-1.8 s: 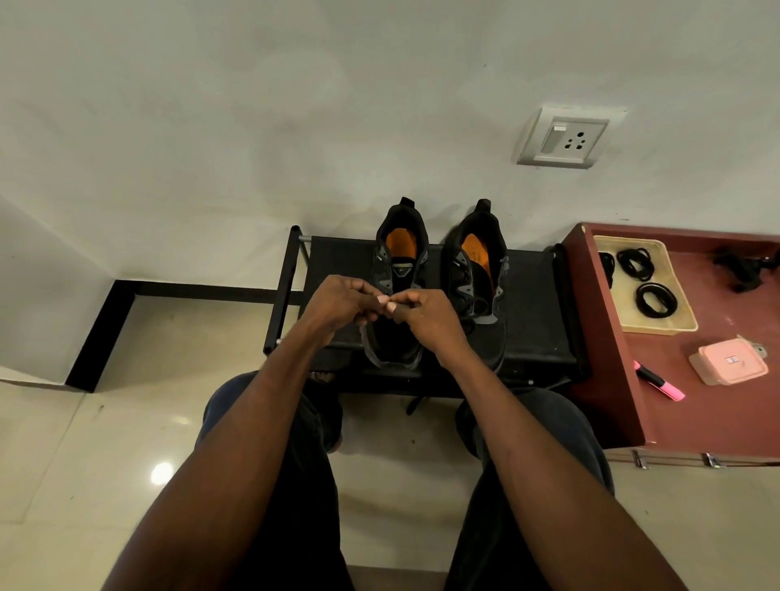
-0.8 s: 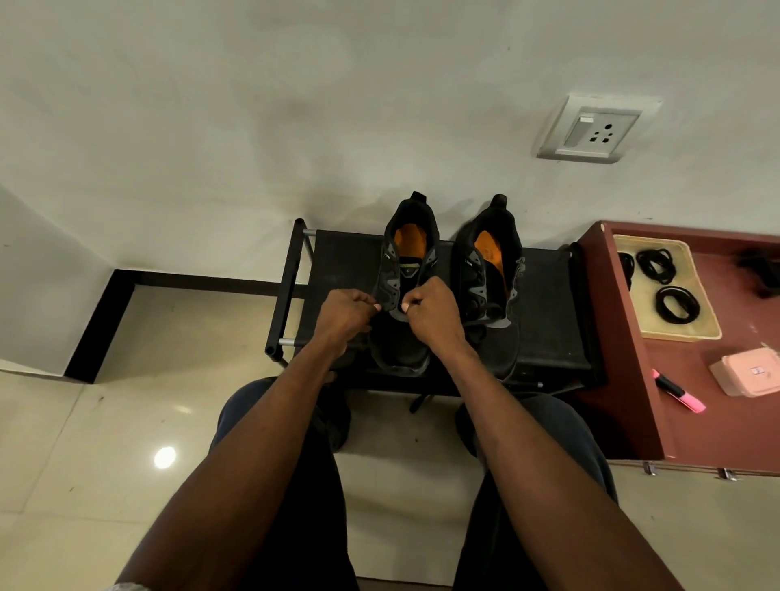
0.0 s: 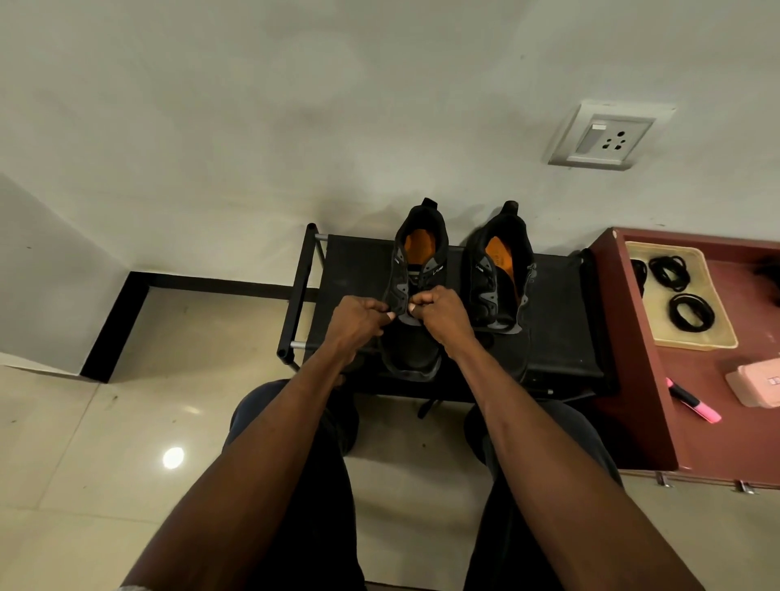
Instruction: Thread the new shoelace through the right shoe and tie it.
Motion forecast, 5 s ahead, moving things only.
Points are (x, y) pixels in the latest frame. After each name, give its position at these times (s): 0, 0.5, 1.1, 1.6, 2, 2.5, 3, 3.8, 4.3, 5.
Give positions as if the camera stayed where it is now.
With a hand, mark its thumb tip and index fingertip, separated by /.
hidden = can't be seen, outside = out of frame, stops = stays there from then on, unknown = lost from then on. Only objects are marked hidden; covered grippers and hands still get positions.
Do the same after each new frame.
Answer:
black shoelace: (402, 317) (402, 315) (409, 305) (401, 429) (420, 320) (413, 322) (406, 325) (376, 411) (433, 361) (441, 366)
left hand: (392, 313)/(388, 308) (393, 313)/(392, 306) (396, 295)/(400, 295) (399, 451)/(404, 458) (409, 310)/(398, 318) unknown
right hand: (412, 307)/(410, 312) (413, 304)/(411, 303) (433, 294)/(422, 282) (435, 295)/(430, 269) (447, 292)/(426, 271) (451, 290)/(432, 270) (443, 290)/(429, 268) (439, 304)/(430, 271) (432, 337)/(440, 343) (433, 345)/(431, 353)

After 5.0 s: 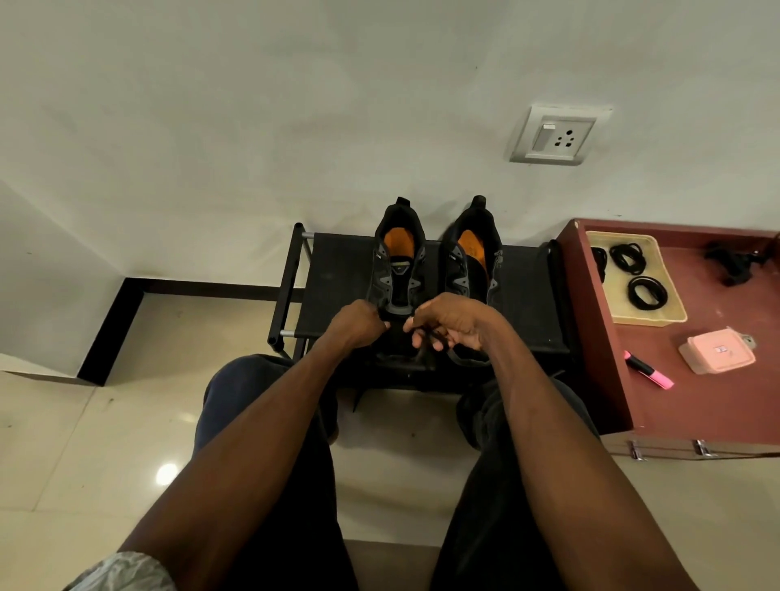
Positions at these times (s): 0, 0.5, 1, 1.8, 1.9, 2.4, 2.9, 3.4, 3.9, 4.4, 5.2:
black shoelace: (419, 344) (422, 344) (415, 362) (414, 364) (415, 364) (409, 378) (411, 378) (420, 337) (404, 335) (398, 320) (405, 301)
left hand: (387, 323)/(379, 330) (377, 326)/(375, 331) (378, 327)/(369, 333) (384, 326)/(381, 327) (382, 331)/(380, 329) (376, 347)/(372, 346) (388, 367)/(377, 361) (379, 312)/(378, 305) (387, 329)/(395, 340) (389, 314)/(382, 327) (361, 297)/(365, 299)
right hand: (411, 325)/(410, 333) (415, 311)/(430, 315) (405, 298)/(420, 287) (402, 294)/(422, 308) (404, 294)/(422, 308) (399, 294)/(415, 307) (401, 293)/(423, 308) (429, 314)/(424, 304) (406, 343)/(392, 338) (409, 331)/(399, 298) (458, 303)/(451, 302)

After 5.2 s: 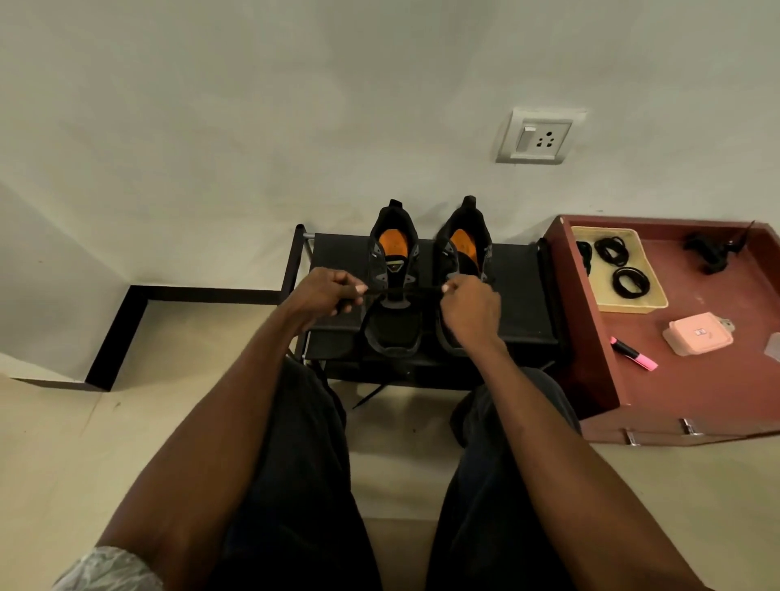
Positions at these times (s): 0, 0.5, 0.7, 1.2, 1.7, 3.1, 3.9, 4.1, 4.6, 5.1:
black shoelace: (402, 292) (383, 293) (382, 294) (389, 293) (386, 293) (362, 201) (382, 295) (385, 285) (356, 220) (333, 151)
left hand: (361, 289)/(364, 291) (375, 292)/(380, 291) (382, 290)/(379, 284) (375, 285)/(380, 282) (378, 289)/(378, 281) (296, 86)/(299, 77) (383, 280)/(382, 290) (380, 270)/(384, 268) (334, 154)/(327, 144) outside
right hand: (451, 293)/(445, 293) (387, 294)/(384, 292) (385, 292)/(381, 293) (405, 284)/(401, 283) (391, 287)/(390, 285) (392, 349)/(398, 315) (396, 345)/(402, 331) (392, 349)/(400, 327) (397, 341)/(399, 324) (396, 342)/(398, 336)

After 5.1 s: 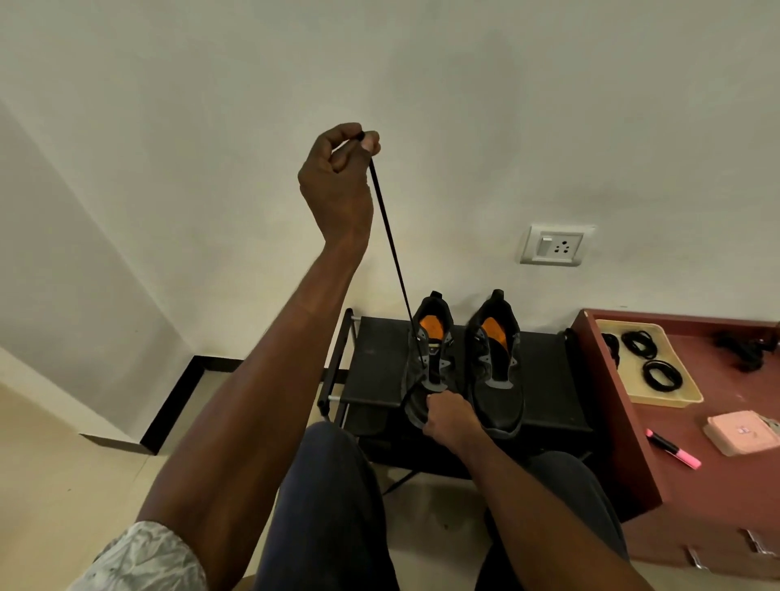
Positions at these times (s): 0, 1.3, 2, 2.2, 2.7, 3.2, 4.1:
black shoelace: (396, 262) (427, 427) (419, 362) (400, 377) (422, 355) (443, 361) (448, 369)
left hand: (368, 148)/(360, 140) (423, 424)/(429, 427) (383, 366)/(383, 367) (376, 364)/(372, 355) (387, 345)/(388, 357) (442, 369)/(445, 359) (432, 360)/(432, 360)
right hand: (431, 420)/(433, 414) (438, 392)/(436, 405) (508, 331)/(510, 329) (497, 341)/(495, 338) (485, 365)/(475, 362) (450, 362)/(448, 361) (443, 370)/(458, 361)

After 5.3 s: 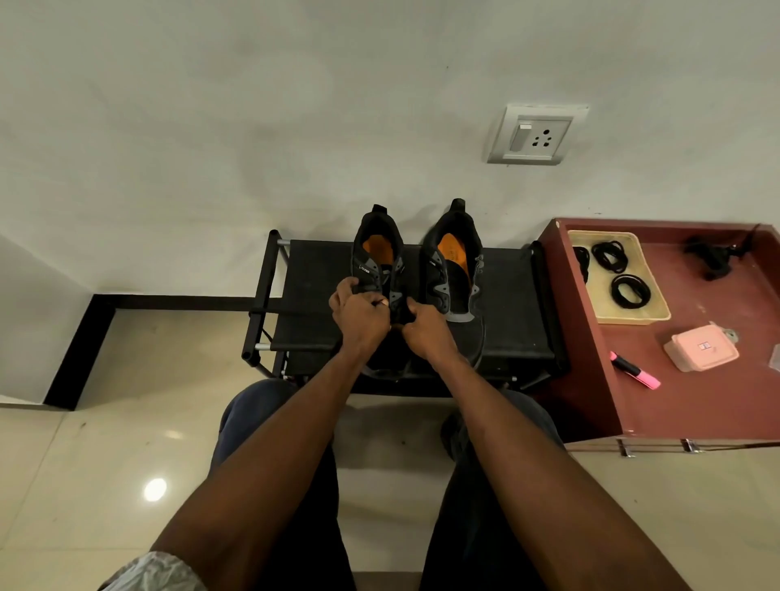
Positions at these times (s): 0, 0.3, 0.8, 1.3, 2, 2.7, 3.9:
black shoelace: (399, 311) (396, 311) (398, 312) (400, 315) (414, 263) (409, 276) (441, 236)
left hand: (380, 305)/(387, 306) (379, 300)/(374, 297) (387, 304)/(357, 281) (393, 333)/(385, 283) (391, 350)/(377, 279) stops
right hand: (396, 327)/(400, 302) (397, 327)/(399, 308) (384, 329)/(393, 307) (395, 327)/(398, 303) (438, 251)/(434, 250) (422, 295)/(418, 275) (505, 134)/(510, 128)

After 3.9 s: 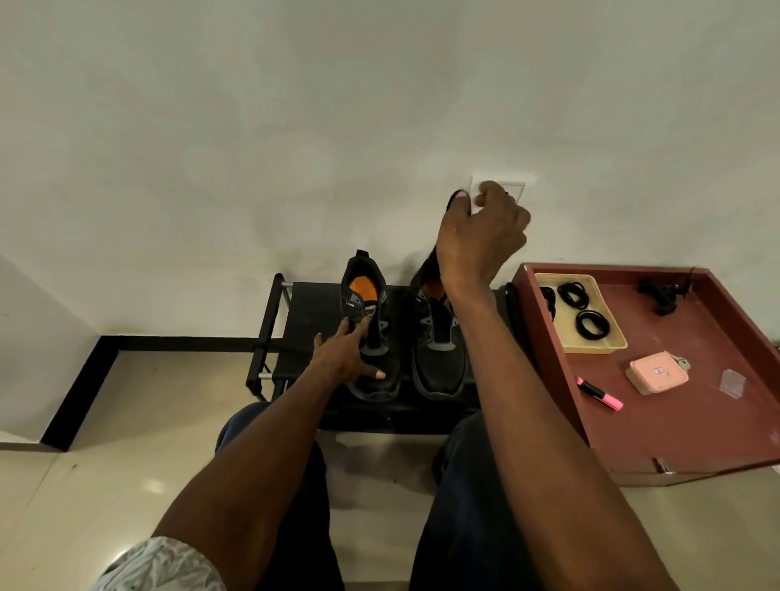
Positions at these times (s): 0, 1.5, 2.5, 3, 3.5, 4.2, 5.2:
black shoelace: (420, 271) (370, 307) (376, 323) (385, 331) (385, 332) (386, 331) (423, 234)
left hand: (382, 375)/(366, 311) (342, 300)/(341, 289) (372, 321)/(377, 318) (370, 321)/(369, 323) (371, 322)/(370, 325) (382, 346)/(371, 308) (375, 369)/(366, 304)
right hand: (464, 195)/(468, 191) (387, 296)/(383, 292) (380, 318)/(387, 314) (390, 335)/(394, 322) (386, 336)/(393, 324) (395, 329)/(392, 337) (466, 166)/(466, 169)

